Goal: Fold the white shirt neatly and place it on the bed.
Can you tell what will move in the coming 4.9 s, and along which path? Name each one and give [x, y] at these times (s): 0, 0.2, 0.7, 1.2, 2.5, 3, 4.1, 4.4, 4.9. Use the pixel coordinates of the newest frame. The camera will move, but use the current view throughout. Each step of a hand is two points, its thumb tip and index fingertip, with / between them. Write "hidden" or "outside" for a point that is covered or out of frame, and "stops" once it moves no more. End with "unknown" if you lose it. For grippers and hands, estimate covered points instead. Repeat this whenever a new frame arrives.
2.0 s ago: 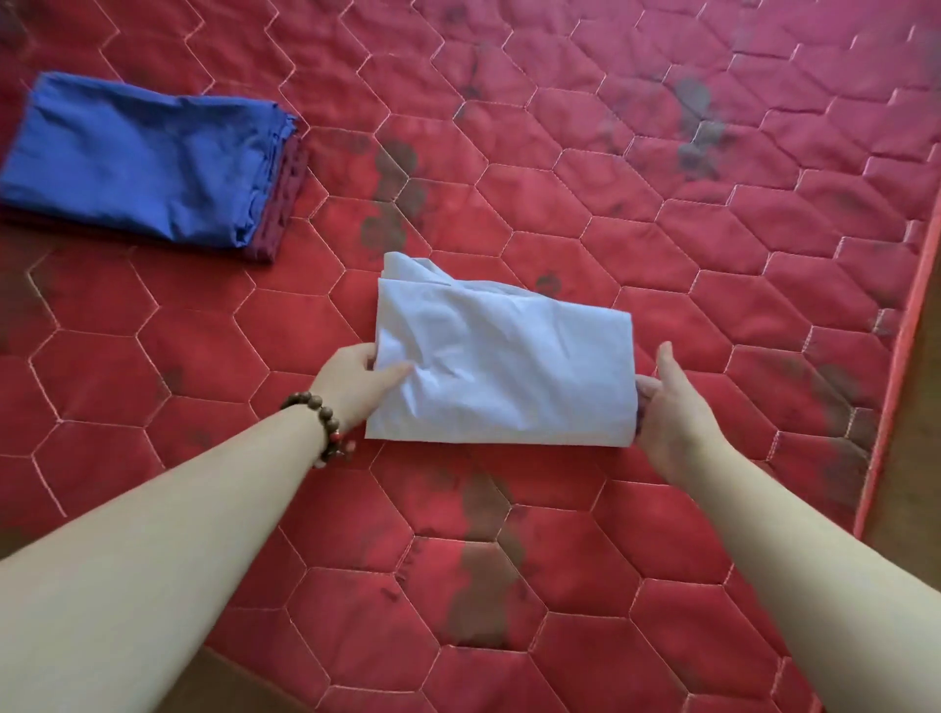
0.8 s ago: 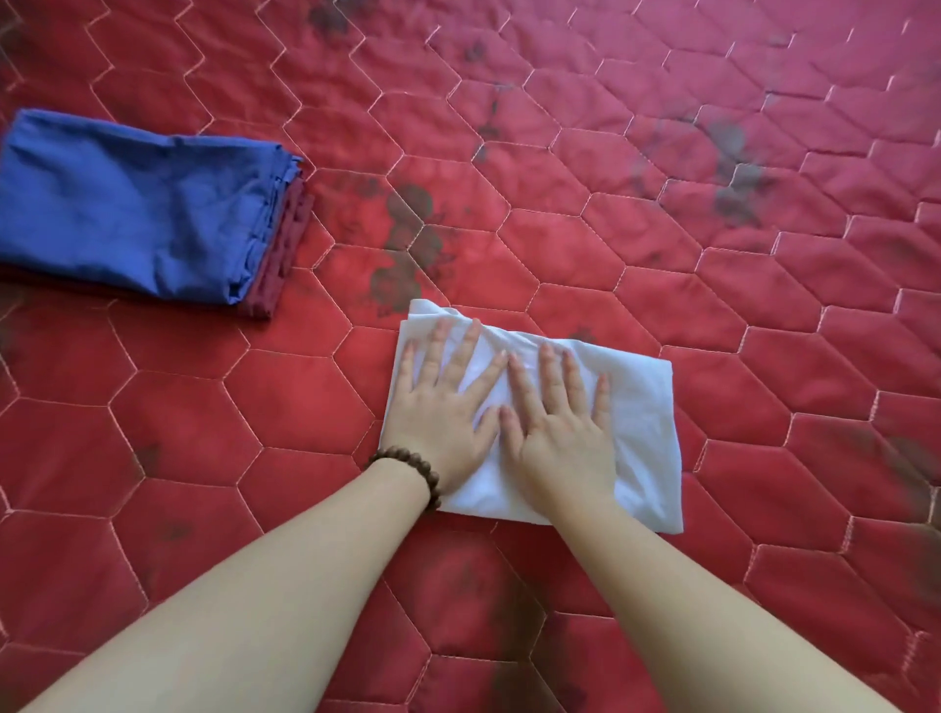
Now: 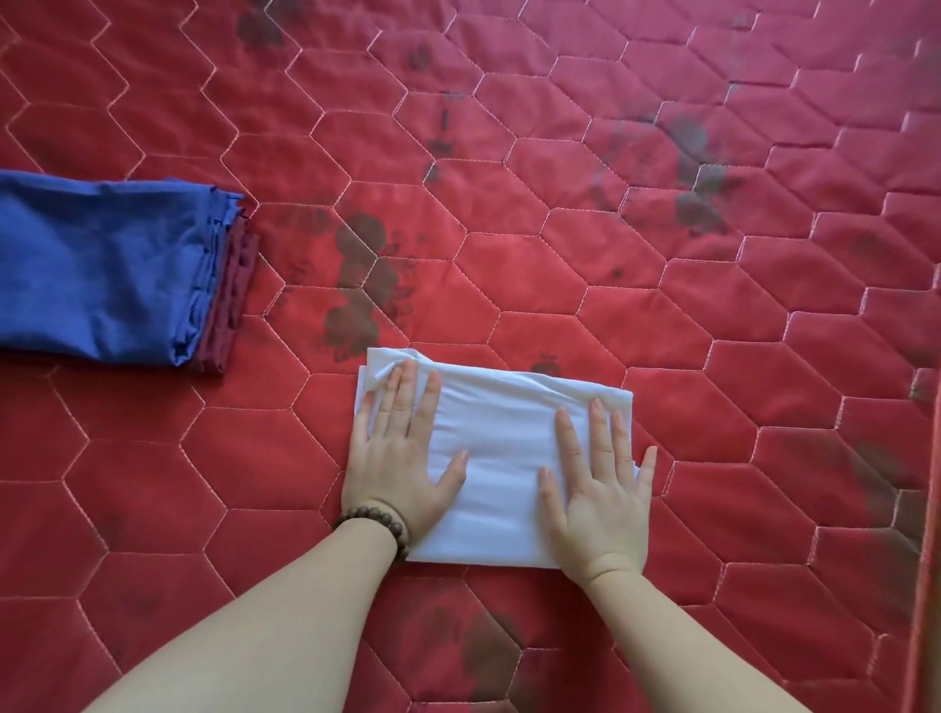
folded white shirt: [497, 463] [497, 463] [497, 463] [497, 463] [54, 288] [97, 265] [99, 276] [97, 295] [73, 319]
folded blue and maroon clothes: [106, 271] [106, 271] [106, 271] [106, 271] [106, 271] [106, 271] [106, 271] [98, 306] [73, 331]
left hand: [461, 448]/[428, 375] [460, 450]/[429, 372] [450, 446]/[430, 374] [410, 442]/[390, 380] outside outside outside outside outside
right hand: [546, 466]/[565, 410] [556, 458]/[573, 407] [563, 420]/[590, 379] [582, 460]/[613, 409] [119, 298]/[117, 234] [147, 260]/[156, 218] [126, 255]/[173, 204] [132, 271]/[175, 213] [122, 296]/[152, 226]

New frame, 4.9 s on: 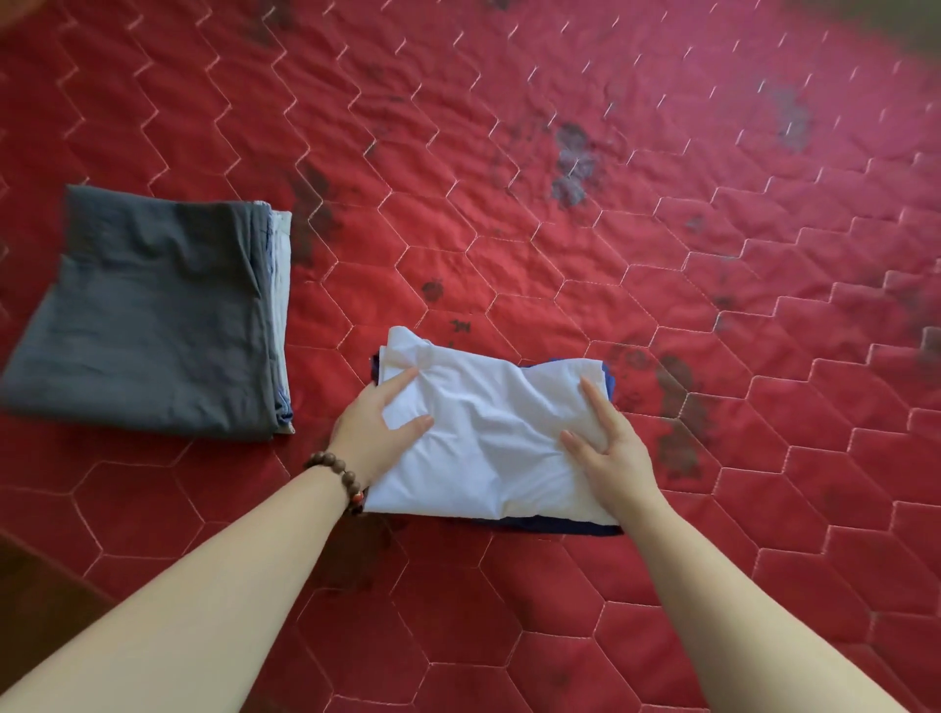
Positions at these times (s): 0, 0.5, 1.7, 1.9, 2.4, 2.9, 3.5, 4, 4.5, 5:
folded white shirt: [493, 437] [420, 471] [6, 292] [101, 267] [160, 297] [177, 291] [178, 289] [194, 288] [174, 272] [164, 298]
folded blue and maroon clothes: [496, 447] [433, 480] [41, 316] [124, 289] [178, 312] [187, 310] [188, 305] [204, 306] [181, 291] [171, 312]
folded gray clothes: [165, 316] [165, 316] [165, 316] [165, 316] [165, 316] [183, 329] [185, 323] [194, 321] stops
left hand: [427, 415]/[414, 365] [276, 452]/[223, 331] outside [66, 223]/[94, 165] [174, 232]/[195, 160] [135, 223]/[151, 224] [98, 358]/[89, 275] [155, 377]/[156, 301] [100, 324]/[171, 294] [143, 303]/[168, 273]
right hand: [562, 432]/[582, 378] [585, 429]/[616, 306] [112, 295]/[147, 219] [157, 311]/[210, 264] [128, 370]/[205, 380] [202, 358]/[266, 321] [279, 318]/[311, 271] [276, 315]/[313, 276] [264, 294]/[298, 275] [198, 293]/[214, 251]

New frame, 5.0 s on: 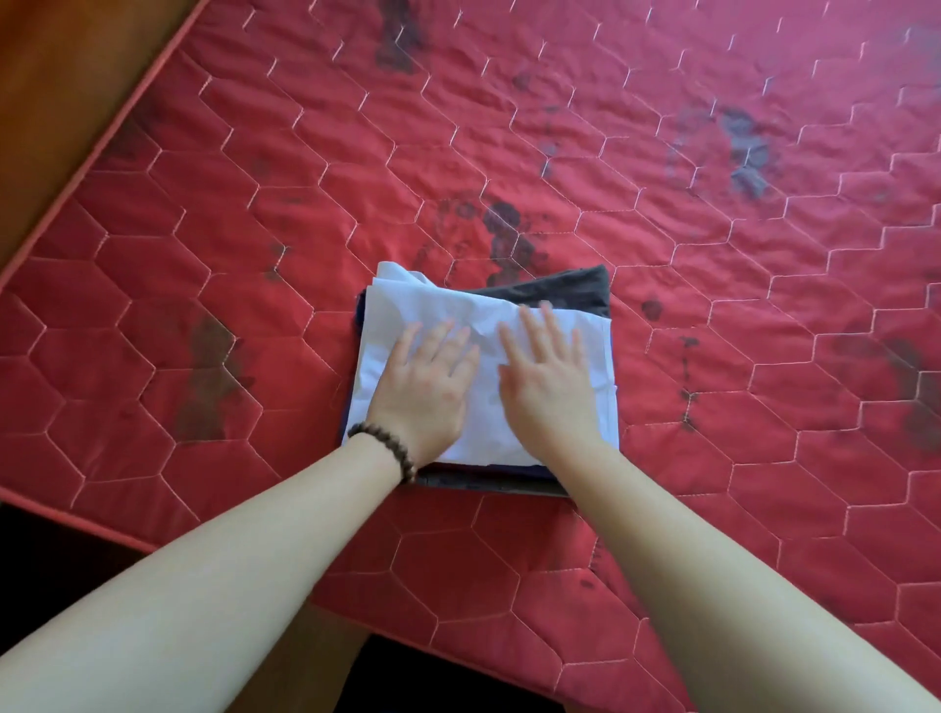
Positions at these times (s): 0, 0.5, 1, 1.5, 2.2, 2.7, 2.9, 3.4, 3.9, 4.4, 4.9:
folded white shirt: [485, 375] [485, 375] [480, 382] [478, 388] [468, 446] outside outside hidden outside outside outside
folded blue and maroon clothes: [485, 387] [485, 387] [486, 393] [485, 400] [475, 457] outside outside hidden outside outside outside
folded gray clothes: [485, 388] [485, 388] [487, 393] [487, 397] [478, 453] [455, 708] outside hidden outside [11, 411] [22, 411]
left hand: [460, 384]/[464, 348] [457, 386]/[450, 324] [431, 386]/[423, 335] [430, 381]/[414, 331] [415, 437]/[398, 371] outside/[278, 579] outside unknown
right hand: [505, 365]/[506, 319] [500, 374]/[501, 331] [529, 383]/[553, 330] [530, 388]/[553, 335] [526, 453]/[561, 389] [549, 694]/[604, 561] outside unknown

